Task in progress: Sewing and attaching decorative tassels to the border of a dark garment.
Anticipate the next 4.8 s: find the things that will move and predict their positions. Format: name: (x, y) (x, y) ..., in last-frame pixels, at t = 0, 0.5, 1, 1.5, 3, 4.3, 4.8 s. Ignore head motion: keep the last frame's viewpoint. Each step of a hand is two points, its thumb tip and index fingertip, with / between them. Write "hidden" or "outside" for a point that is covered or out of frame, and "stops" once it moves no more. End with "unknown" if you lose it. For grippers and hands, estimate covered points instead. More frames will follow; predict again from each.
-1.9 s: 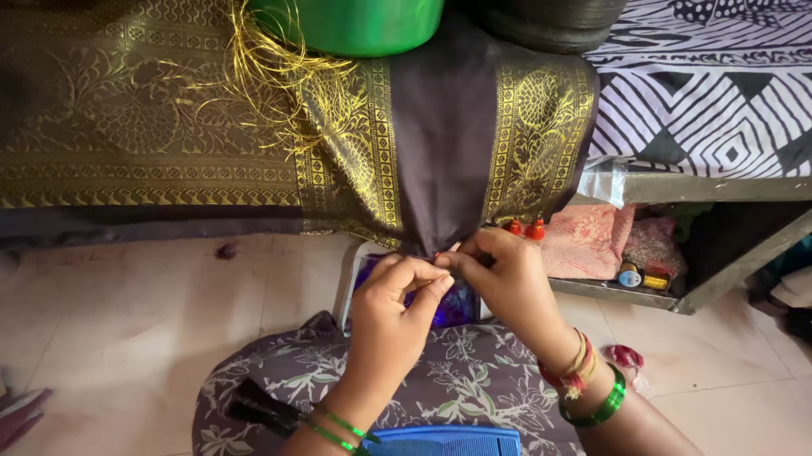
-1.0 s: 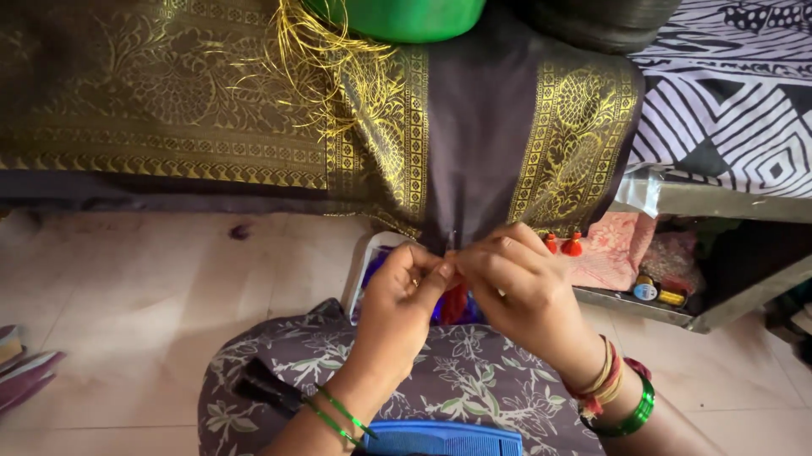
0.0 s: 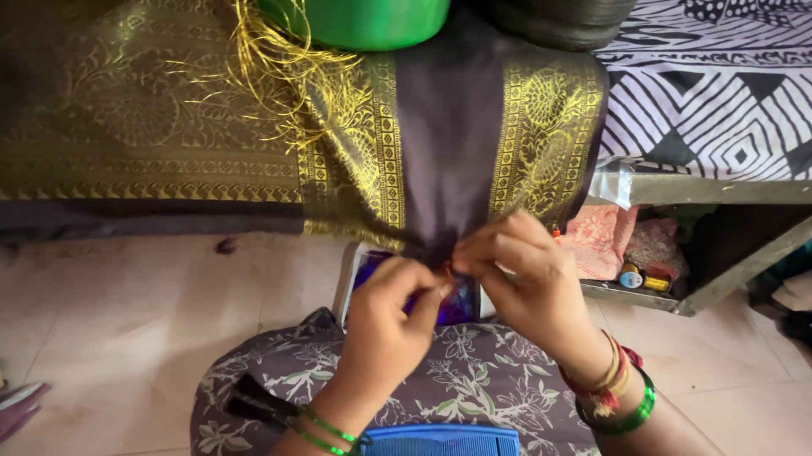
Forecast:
orange thread bundle: (444, 272) (446, 276) (439, 306) (434, 282) (451, 272) (417, 291) (417, 291)
dark saree with gold border: (447, 146) (445, 158) (451, 154) (447, 153) (448, 149) (416, 196) (416, 196)
left hand: (437, 284)/(435, 284) (470, 301)/(460, 290) (427, 271)/(423, 262) (411, 251)/(409, 257) (453, 273)/(439, 274) (126, 344)/(125, 270) unknown
right hand: (470, 261)/(466, 257) (463, 285)/(462, 285) (480, 267)/(477, 259) (489, 273)/(464, 257) (495, 267)/(495, 267) unknown

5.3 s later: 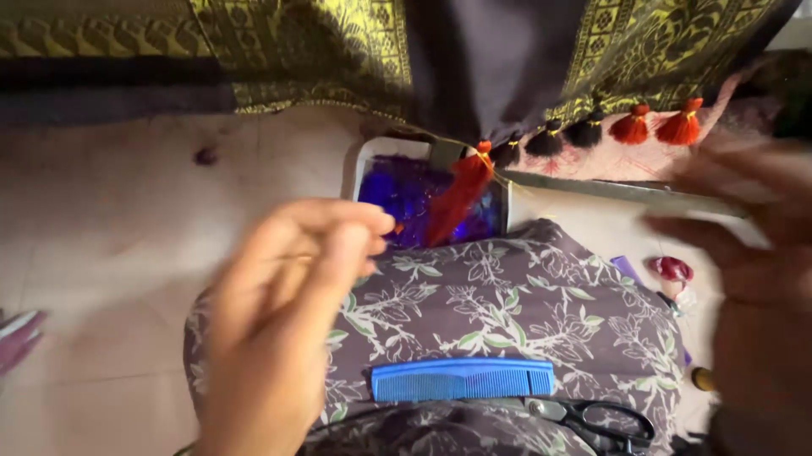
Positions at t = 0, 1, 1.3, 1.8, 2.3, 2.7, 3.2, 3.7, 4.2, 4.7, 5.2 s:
black-handled scissors: (571, 415) (571, 415) (571, 415) (544, 422) (619, 441) (597, 331) (625, 308) (629, 222) (597, 195) (597, 223) (559, 401)
orange thread bundle: (459, 196) (468, 224) (476, 207) (484, 194) (466, 196) (462, 192) (453, 209) (440, 220) (440, 224) (432, 241) (500, 269)
left hand: (346, 241)/(363, 205) (446, 196)/(450, 205) (474, 236)/(474, 229) (467, 192)/(467, 198) (445, 190)/(447, 192) (436, 201)/(434, 207) (441, 181)/(436, 170) (446, 191)/(457, 185) (443, 193)/(459, 191) (432, 209)/(442, 205) (493, 273)/(510, 280)
right hand: (698, 237)/(702, 192) (503, 234)/(511, 220) (482, 267)/(485, 256) (584, 448)/(568, 416) outside/(730, 453) (650, 411)/(623, 361) (654, 378)/(656, 353) (651, 308)/(669, 251) (632, 279)/(651, 215) (638, 287)/(654, 259) (568, 372)/(554, 347)

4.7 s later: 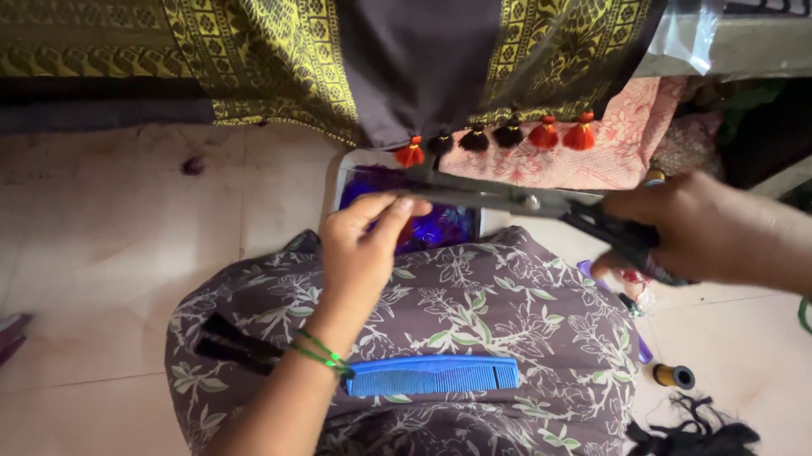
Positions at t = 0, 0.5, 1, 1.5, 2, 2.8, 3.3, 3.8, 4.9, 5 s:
black-handled scissors: (558, 208) (532, 386) (532, 386) (532, 386) (532, 386) (504, 379) (577, 397) (589, 232) (608, 278) (569, 308)
orange thread bundle: (406, 231) (471, 256) (449, 251) (512, 242) (512, 241) (594, 326) stops
small orange tassel: (410, 153) (410, 153) (410, 153) (419, 172) (404, 186) (402, 202) (421, 179) (421, 190) (435, 182) (436, 177)
dark saree with gold border: (419, 63) (419, 63) (419, 63) (429, 63) (416, 52) (388, 76) (421, 55) (420, 36) (438, 24) (442, 21)
left hand: (405, 199)/(415, 196) (463, 259)/(480, 266) (394, 225)/(407, 222) (445, 174)/(466, 188) (390, 142)/(408, 179) (421, 151)/(412, 184) (401, 143)/(416, 166) (408, 154)/(417, 180) (423, 158)/(422, 193) (433, 164)/(431, 188)
right hand: (604, 272)/(619, 246) (545, 362)/(532, 338) (517, 284)/(504, 272) (523, 228)/(521, 226) (561, 228)/(566, 220) (546, 403)/(541, 379) (625, 423)/(610, 399) (593, 283)/(643, 261) (641, 312)/(659, 295) (617, 337)/(621, 308)

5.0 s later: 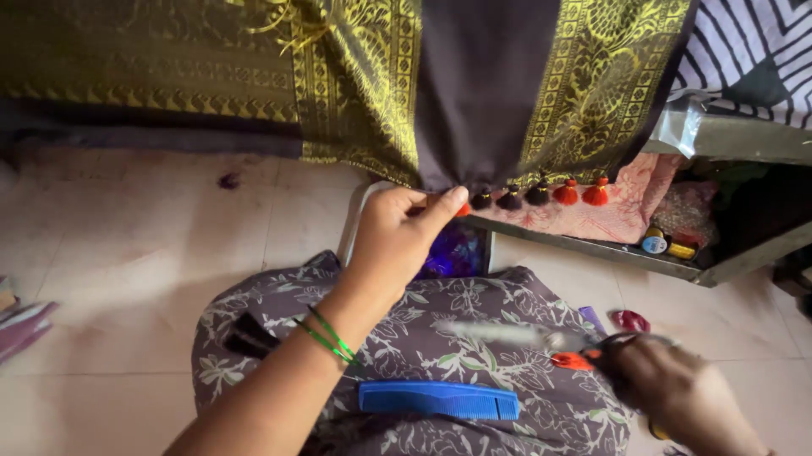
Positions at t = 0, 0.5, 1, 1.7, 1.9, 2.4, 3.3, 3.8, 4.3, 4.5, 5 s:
black-handled scissors: (574, 342) (501, 390) stops
orange thread bundle: (574, 361) (574, 361) (574, 361) (574, 361) (574, 361) (595, 354) (615, 364) stops
dark thread bundle with needle: (251, 338) (251, 338) (251, 338) (251, 338) (251, 338) (251, 338) (251, 338) (251, 338) (251, 338) (304, 341) (434, 386)
dark saree with gold border: (482, 82) (489, 69) (489, 69) (482, 64) (479, 67) (474, 140) hidden hidden (490, 165) stops
left hand: (464, 199)/(458, 220) (440, 275)/(451, 265) (468, 219)/(452, 228) (479, 197)/(467, 205) (464, 220)/(452, 223) (498, 193)/(498, 197) (459, 307)/(463, 303) (492, 332)/(497, 328) (374, 374)/(374, 372) (340, 367)/(343, 364) (478, 371)/(471, 335)
right hand: (617, 374)/(623, 346) (550, 410)/(529, 387) (547, 415)/(519, 377) (531, 390)/(527, 358) (551, 391)/(550, 362) (629, 386)/(631, 365) outside outside unknown

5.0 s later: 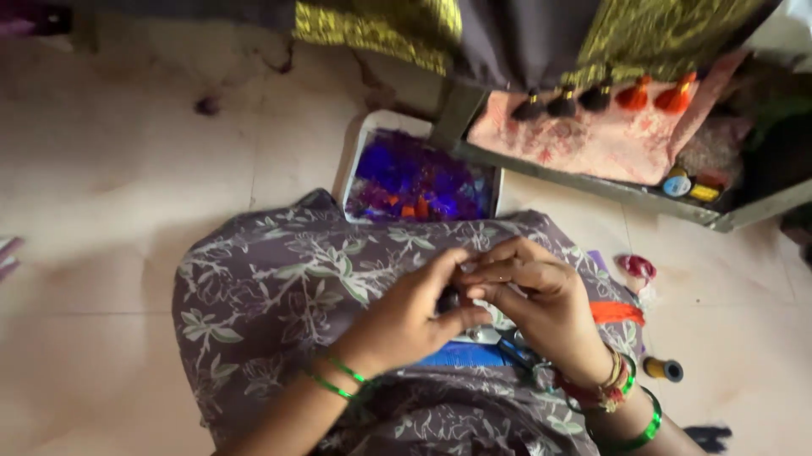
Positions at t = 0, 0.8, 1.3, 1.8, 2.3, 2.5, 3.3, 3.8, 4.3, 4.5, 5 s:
dark thread bundle with needle: (450, 300) (504, 205) (488, 208) (459, 183) (459, 179) (471, 175) (471, 183) (540, 96) (470, 176) (476, 173) (464, 179)
dark saree with gold border: (520, 41) outside outside (502, 6) outside outside outside outside outside outside (496, 72)
left hand: (482, 305)/(474, 268) (486, 143)/(490, 158) (488, 160)/(493, 177) (476, 136)/(483, 156) (470, 128)/(474, 163) (484, 119)/(503, 152) (479, 118)/(500, 149) (478, 117)/(488, 158) (477, 178)/(503, 183) (470, 179)/(484, 182) (487, 128)/(437, 169)
right hand: (480, 287)/(474, 276) (504, 165)/(494, 166) (497, 177)/(491, 186) (559, 140)/(577, 135) (506, 123)/(511, 121) (552, 91)/(573, 98) (583, 83)/(591, 92) outside (577, 237)/(517, 221) (533, 122)/(494, 116) (494, 224)/(479, 219)

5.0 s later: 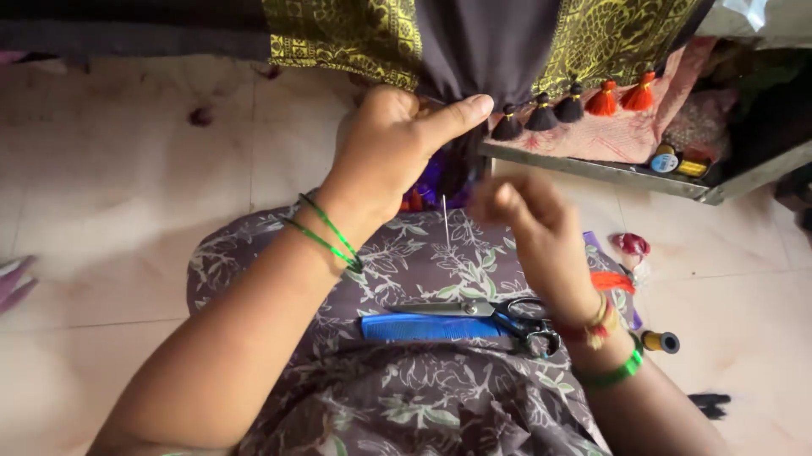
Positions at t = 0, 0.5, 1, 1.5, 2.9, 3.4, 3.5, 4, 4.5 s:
blue comb: (431, 327) (411, 325) (437, 345) (680, 154) (625, 129) (488, 288) stops
dark thread bundle with needle: (459, 158) (472, 119) (485, 96) (477, 96) (464, 110) (478, 140) (484, 142) (472, 164) (468, 169)
dark saree with gold border: (485, 44) (498, 1) outside outside outside outside outside outside outside
left hand: (479, 104)/(431, 148) (491, 72)/(451, 113) (506, 50)/(492, 79) (495, 49)/(497, 77) (483, 57)/(487, 89) (486, 146)/(491, 151) (484, 161)/(479, 167) (494, 118)/(474, 158) (478, 144)/(463, 133)
right hand: (491, 201)/(476, 197) (455, 346)/(437, 323) (438, 346)/(442, 320) (589, 150)/(561, 132) (545, 189)/(514, 161) (515, 160)/(503, 158) (520, 110)/(498, 110) (485, 163)/(476, 167) (491, 153)/(477, 164)

